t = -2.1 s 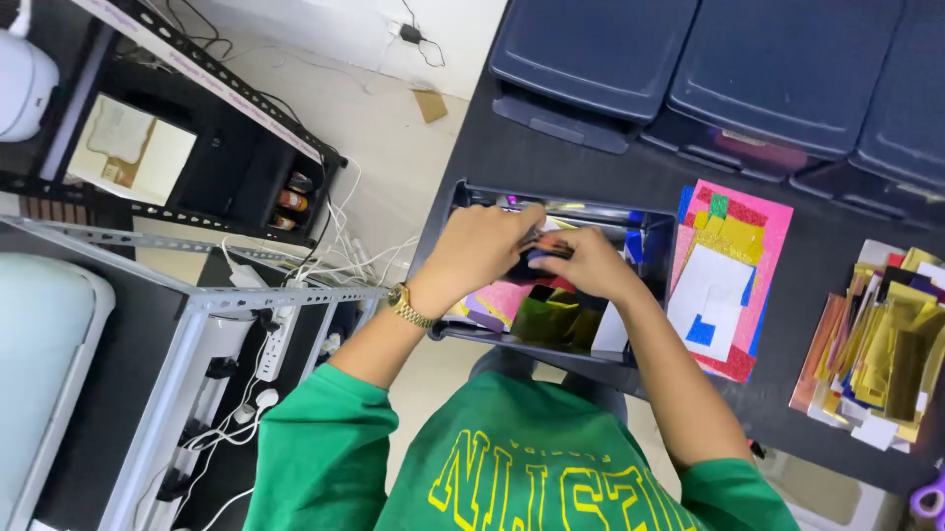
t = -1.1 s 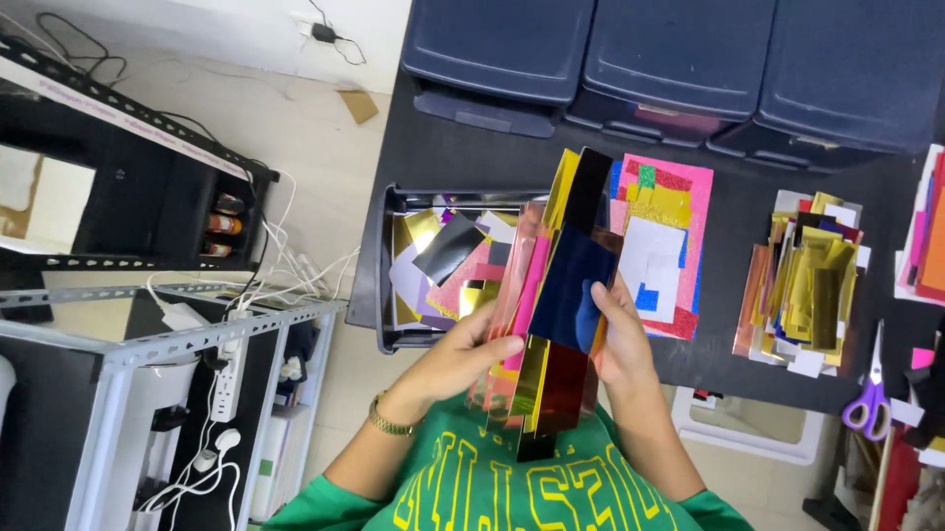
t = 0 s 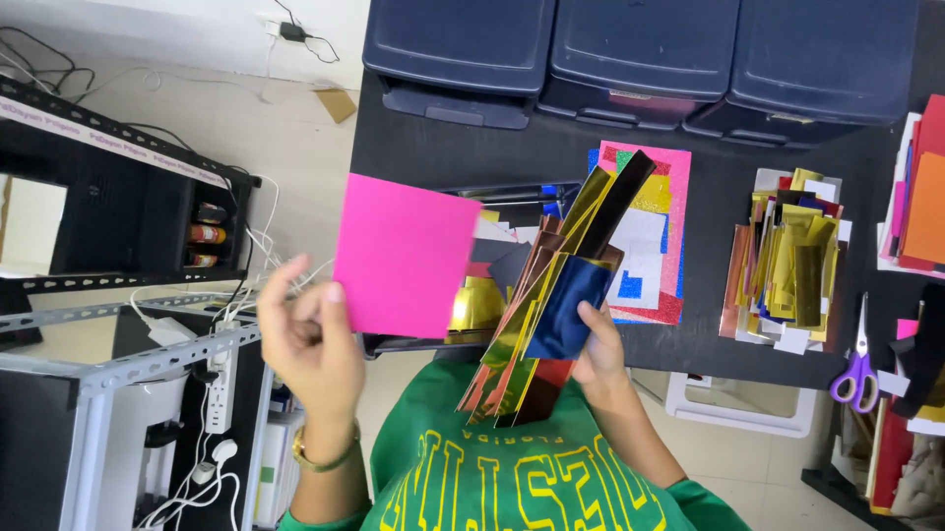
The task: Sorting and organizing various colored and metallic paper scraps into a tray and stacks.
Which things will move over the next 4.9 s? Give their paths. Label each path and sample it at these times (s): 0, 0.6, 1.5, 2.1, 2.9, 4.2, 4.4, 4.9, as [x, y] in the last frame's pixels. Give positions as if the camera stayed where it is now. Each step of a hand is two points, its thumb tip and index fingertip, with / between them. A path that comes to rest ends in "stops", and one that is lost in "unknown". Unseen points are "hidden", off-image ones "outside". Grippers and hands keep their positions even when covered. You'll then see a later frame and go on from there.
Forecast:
bundle of metallic foil strips with blue piece on top: [558, 302] [645, 280] [829, 292] [846, 255] [827, 260] [796, 267] stops
pink paper square: [405, 258] [458, 246] [506, 242] [506, 242] [506, 242] [334, 283] [283, 324] [280, 346]
left hand: [332, 291]/[302, 260] [428, 257]/[435, 247] [798, 306]/[775, 273] [814, 264]/[786, 242] [778, 275]/[761, 240] [326, 287]/[301, 268] [270, 339]/[247, 326] [277, 364]/[249, 357]
right hand: [576, 301]/[574, 280] [663, 281]/[661, 261] [817, 310]/[852, 294] [854, 260]/[874, 244] [833, 276]/[876, 254] [553, 281]/[552, 260] [506, 280]/[496, 242] [517, 275]/[508, 253]

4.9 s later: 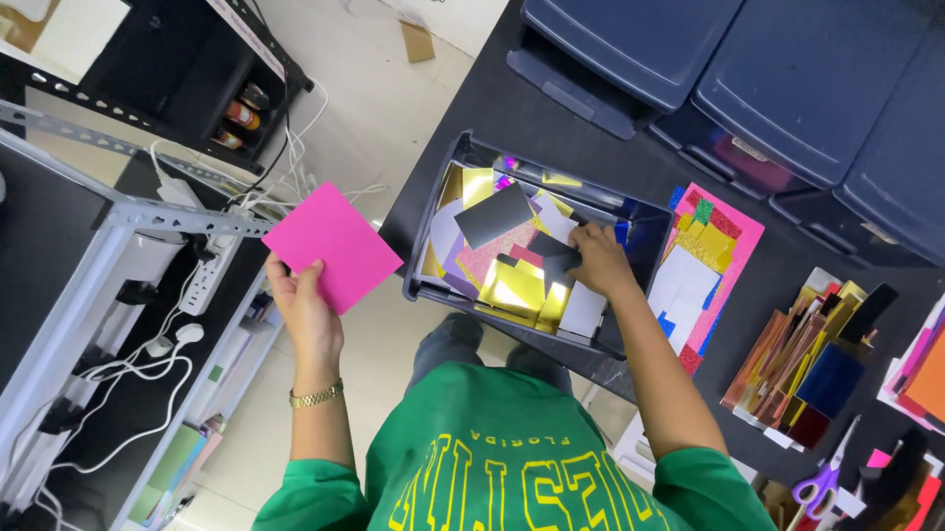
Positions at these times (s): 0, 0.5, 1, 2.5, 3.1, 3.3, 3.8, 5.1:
pink paper square: [332, 248] [418, 223] [548, 221] [401, 258] [384, 281] [387, 267] hidden [278, 274]
matte black paper sheets: [557, 255] [599, 239] [579, 276] [412, 331] [419, 346] [444, 311] [505, 263] [345, 290]
red paper rectangle: [526, 257] [526, 257] [526, 257] [526, 257] [537, 242] [575, 233] [469, 299] [330, 339]
left hand: [315, 265]/[291, 247] [406, 245]/[416, 213] [543, 257]/[550, 234] [390, 337]/[401, 292] [395, 343]/[410, 300] [412, 320]/[415, 285] [465, 296]/[455, 268] [318, 336]/[302, 329]
right hand: [570, 273]/[569, 250] [632, 238]/[632, 223] [618, 268]/[636, 237] [568, 243]/[557, 221] [551, 266]/[557, 257] [578, 242]/[585, 233] [475, 305]/[492, 288] [514, 212]/[505, 185]

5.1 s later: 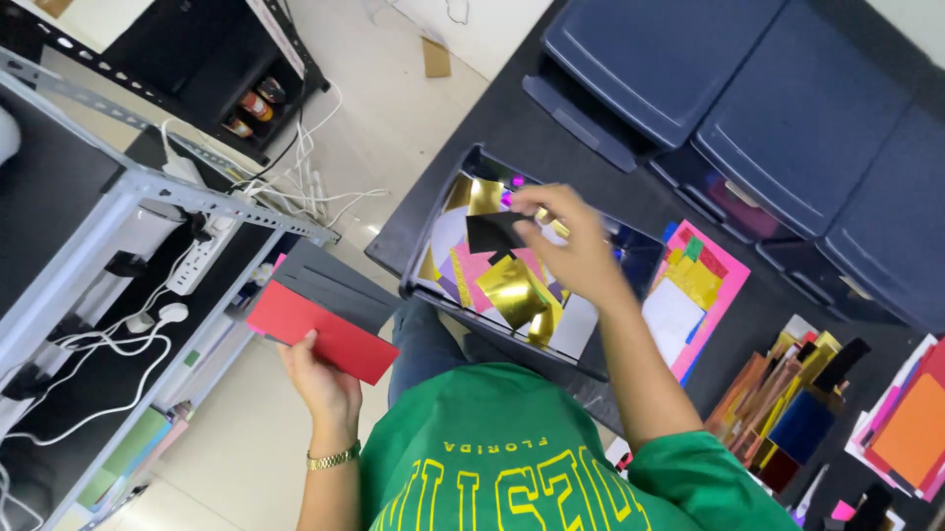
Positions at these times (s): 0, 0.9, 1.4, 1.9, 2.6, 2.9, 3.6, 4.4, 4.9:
pink paper square: [279, 263] [260, 149] [271, 134] [283, 117] hidden hidden hidden hidden hidden
matte black paper sheets: [340, 288] [311, 193] [302, 190] [329, 165] hidden hidden hidden hidden hidden
red paper rectangle: [322, 332] [280, 230] [268, 227] [291, 202] [555, 235] [627, 291] [771, 402] hidden hidden
large gold sheet with white backing sheet: hidden [473, 196] [461, 226] [620, 130] [650, 329] [758, 427] [859, 500] [794, 461] [773, 441]
left hand: [309, 328]/[293, 320] [269, 224]/[256, 209] [258, 220]/[243, 205] [281, 195]/[268, 176] [555, 259]/[577, 251] [689, 364]/[678, 377] [780, 448]/[762, 451] [736, 421]/[725, 436] [727, 380]/[719, 412]
right hand: [516, 227]/[511, 201] [461, 213]/[469, 176] [480, 209]/[482, 204] [727, 171]/[753, 174] [782, 350]/[777, 349] [868, 470]/[858, 467] [918, 525]/outside [857, 483]/[874, 474] [812, 467]/[827, 461]

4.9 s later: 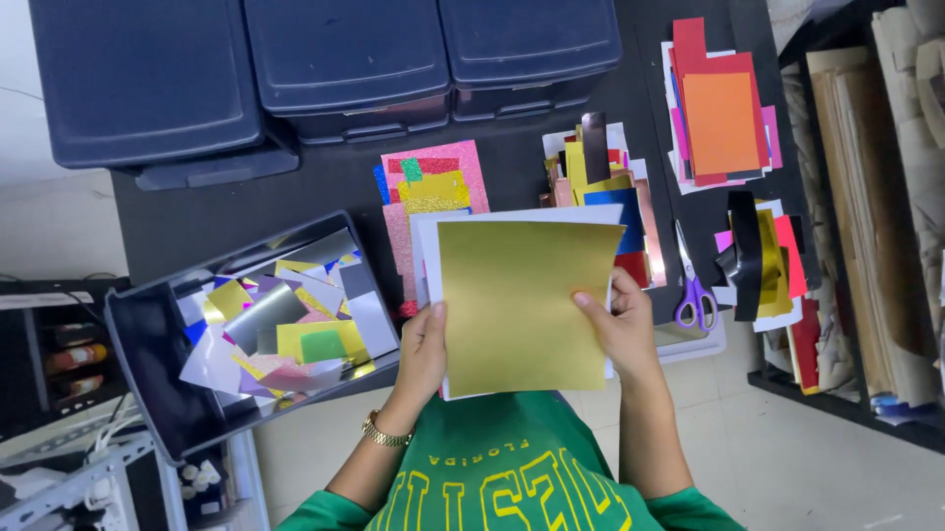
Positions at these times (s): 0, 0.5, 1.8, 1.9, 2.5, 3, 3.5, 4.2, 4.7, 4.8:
matte black paper sheets: hidden [446, 304] [665, 284] [676, 275] [696, 270] [600, 274] [577, 242] [667, 239] [653, 232] [609, 247]
red paper rectangle: hidden [390, 314] [614, 295] [629, 290] [657, 285] [571, 294] [550, 273] [625, 249] [611, 247] [567, 263]
large gold sheet with white backing sheet: [524, 305] [577, 304] [660, 293] [670, 287] [701, 284] [896, 205] [735, 177] [683, 218] [669, 237] [668, 236]
left hand: [442, 297]/[464, 324] [392, 313]/[398, 301] [634, 293]/[610, 246] [650, 285]/[619, 240] [654, 290]/[622, 257] [583, 290]/[575, 270] [551, 251]/[555, 251] [648, 229]/[640, 225] [629, 226]/[621, 213] [580, 246]/[565, 233]
right hand: [573, 294]/[584, 276] [625, 322]/[645, 298] [707, 287]/[712, 264] [722, 279]/[739, 263] [787, 269]/[781, 247] outside [787, 199]/[810, 179] [729, 220]/[739, 202] [696, 225]/[695, 207] [700, 226]/[698, 208]

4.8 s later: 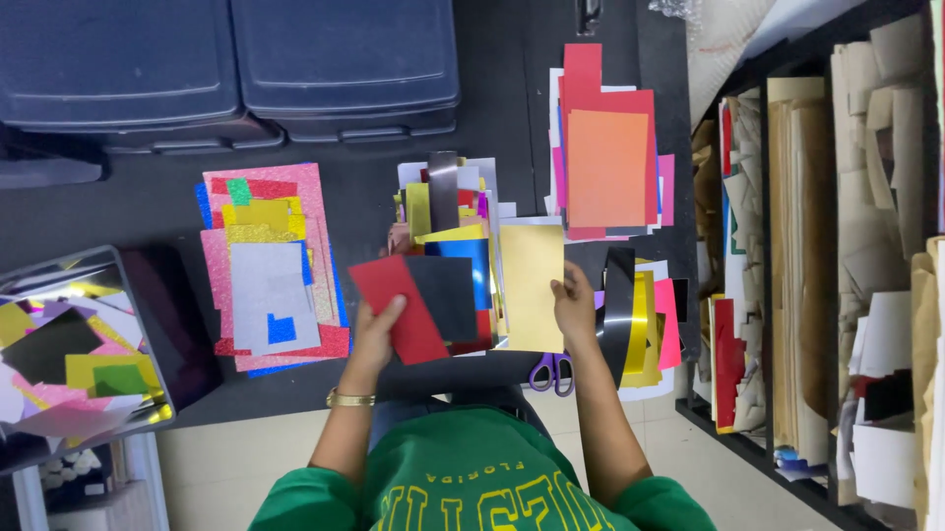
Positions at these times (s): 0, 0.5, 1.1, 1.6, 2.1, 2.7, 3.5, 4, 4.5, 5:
matte black paper sheets: [446, 296] [406, 290] [418, 272] [428, 260] [529, 267] [637, 151] [594, 185] stops
red paper rectangle: [399, 308] [375, 309] [380, 286] [393, 283] [480, 288] [600, 174] [564, 188] stops
large gold sheet with white backing sheet: [529, 285] [508, 282] [500, 281] [503, 277] [502, 287] [501, 299] stops
gold foil squares: [106, 376] [106, 376] [106, 376] [106, 376] [106, 376] [106, 376] [106, 376] [112, 382] outside outside
green-gold foil strip: hidden hidden hidden hidden hidden hidden hidden hidden [83, 384] [102, 377]
left hand: [405, 296]/[396, 277] [368, 287]/[367, 279] [384, 264]/[382, 265] [391, 259]/[387, 268] [514, 286]/[479, 261] [278, 330]/[256, 311] [50, 366]/outside [59, 399]/[48, 372] outside outside
right hand: [555, 281]/[559, 260] [534, 281]/[540, 260] [516, 278]/[522, 256] [514, 274]/[534, 251] [489, 307]/[517, 254] [602, 177]/[643, 142] [567, 250]/[569, 258] [181, 326]/[157, 313] [99, 396]/[81, 375] [108, 365]/[105, 359]

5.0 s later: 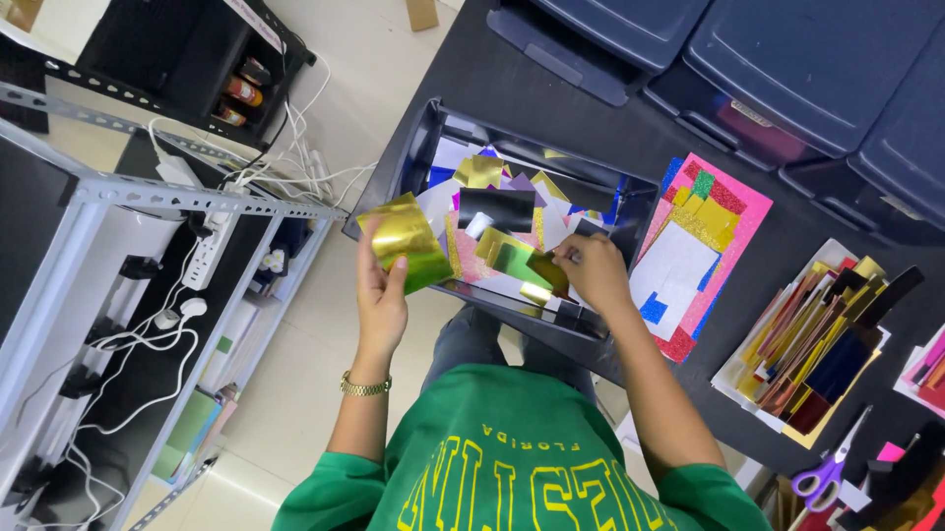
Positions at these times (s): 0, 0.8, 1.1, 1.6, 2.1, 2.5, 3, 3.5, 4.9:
gold foil squares: [405, 243] [348, 230] [350, 243] [488, 272] [782, 376] [890, 522] [879, 506] hidden hidden
long gold foil strip: [478, 171] [478, 171] [478, 171] [478, 171] [489, 174] [473, 173] [453, 187] [451, 218] [468, 242]
green-gold foil strip: [523, 263] [500, 250] [524, 215] [541, 241] [541, 241] [541, 241] [541, 241] [541, 241] [465, 289]
left hand: [395, 258]/[364, 217] [342, 249]/[276, 212] [341, 260]/[346, 234] [471, 284]/[456, 231] [481, 187]/[474, 156] [461, 182]/[456, 161] [425, 193]/[430, 172] [409, 173]/[416, 152] [467, 263]/[478, 259]
right hand: [558, 263]/[559, 257] [515, 278]/[520, 238] [522, 255]/[539, 214] [521, 291]/[530, 255] [786, 391]/[792, 401] outside [938, 514]/outside [757, 297]/[766, 289] [482, 267]/[492, 223]

